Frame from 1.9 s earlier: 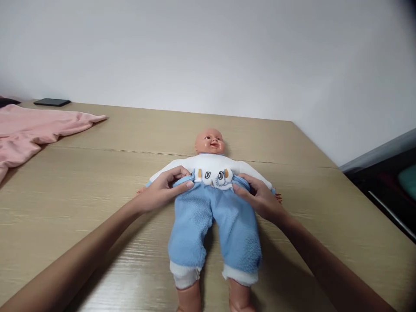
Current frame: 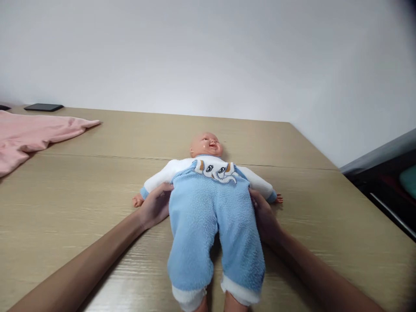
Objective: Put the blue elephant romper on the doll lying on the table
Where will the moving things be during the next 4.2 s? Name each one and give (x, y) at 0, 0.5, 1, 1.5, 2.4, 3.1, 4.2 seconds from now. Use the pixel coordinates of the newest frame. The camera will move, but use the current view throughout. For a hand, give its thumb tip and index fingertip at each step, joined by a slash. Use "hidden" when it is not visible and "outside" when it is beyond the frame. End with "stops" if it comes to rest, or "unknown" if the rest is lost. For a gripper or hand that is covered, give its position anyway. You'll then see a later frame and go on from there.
baby doll in white shirt: (211, 168) (212, 169) (212, 169) (211, 167) (208, 173) (204, 176) (203, 175)
blue elephant romper: (214, 217) (212, 217) (214, 219) (210, 218) (195, 213) (191, 217) (202, 221)
right hand: (243, 187)/(238, 195) (246, 185)/(229, 185) (248, 186)/(244, 190) (248, 184)/(246, 181) (164, 175)/(148, 172) (177, 170)/(168, 166) (174, 169)/(168, 169)

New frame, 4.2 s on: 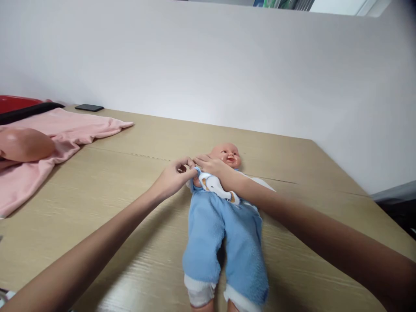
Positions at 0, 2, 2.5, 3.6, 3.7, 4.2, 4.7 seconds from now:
left hand: (198, 172)/(193, 174) (211, 169)/(210, 172) (199, 181)/(192, 180) (260, 197)/(254, 192) (264, 196)/(261, 193) (271, 203)/(269, 201) (270, 186)/(257, 190)
right hand: (198, 175)/(193, 173) (215, 168)/(212, 163) (222, 168)/(221, 162) (282, 216)/(283, 200) (285, 216)/(285, 202) (257, 201)/(260, 186) (271, 194)/(267, 198)

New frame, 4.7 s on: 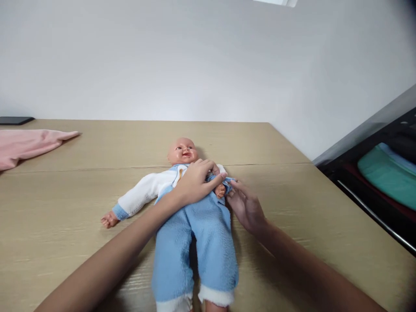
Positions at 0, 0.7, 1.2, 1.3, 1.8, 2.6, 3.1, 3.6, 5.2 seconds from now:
left hand: (226, 173)/(217, 179) (212, 167)/(210, 167) (202, 163)/(204, 162) (200, 165)/(204, 163) (200, 167)/(204, 165) (177, 181)/(175, 174) (163, 197)/(162, 201) (162, 195)/(159, 200) outside/(175, 260)
right hand: (229, 180)/(228, 184) (220, 168)/(222, 174) (208, 166)/(208, 166) (210, 184)/(210, 168) (232, 191)/(222, 172) (218, 198)/(216, 198) (220, 189)/(221, 188) (218, 189)/(219, 191) (243, 180)/(242, 169)

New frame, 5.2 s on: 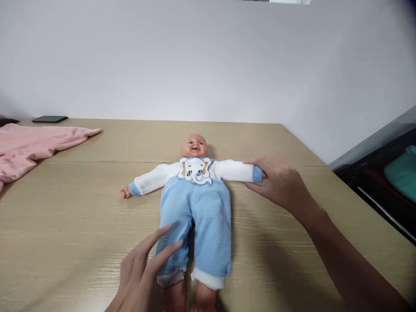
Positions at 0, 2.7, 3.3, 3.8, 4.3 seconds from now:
baby doll in white shirt: (195, 173) hidden hidden (184, 153) (184, 153)
blue elephant romper: (194, 212) (170, 202) (168, 203) (177, 201) (180, 207)
right hand: (246, 177)/(246, 167) (201, 178)/(205, 180) (208, 177)/(212, 175) (210, 175)/(205, 172) (190, 160)/(200, 166)

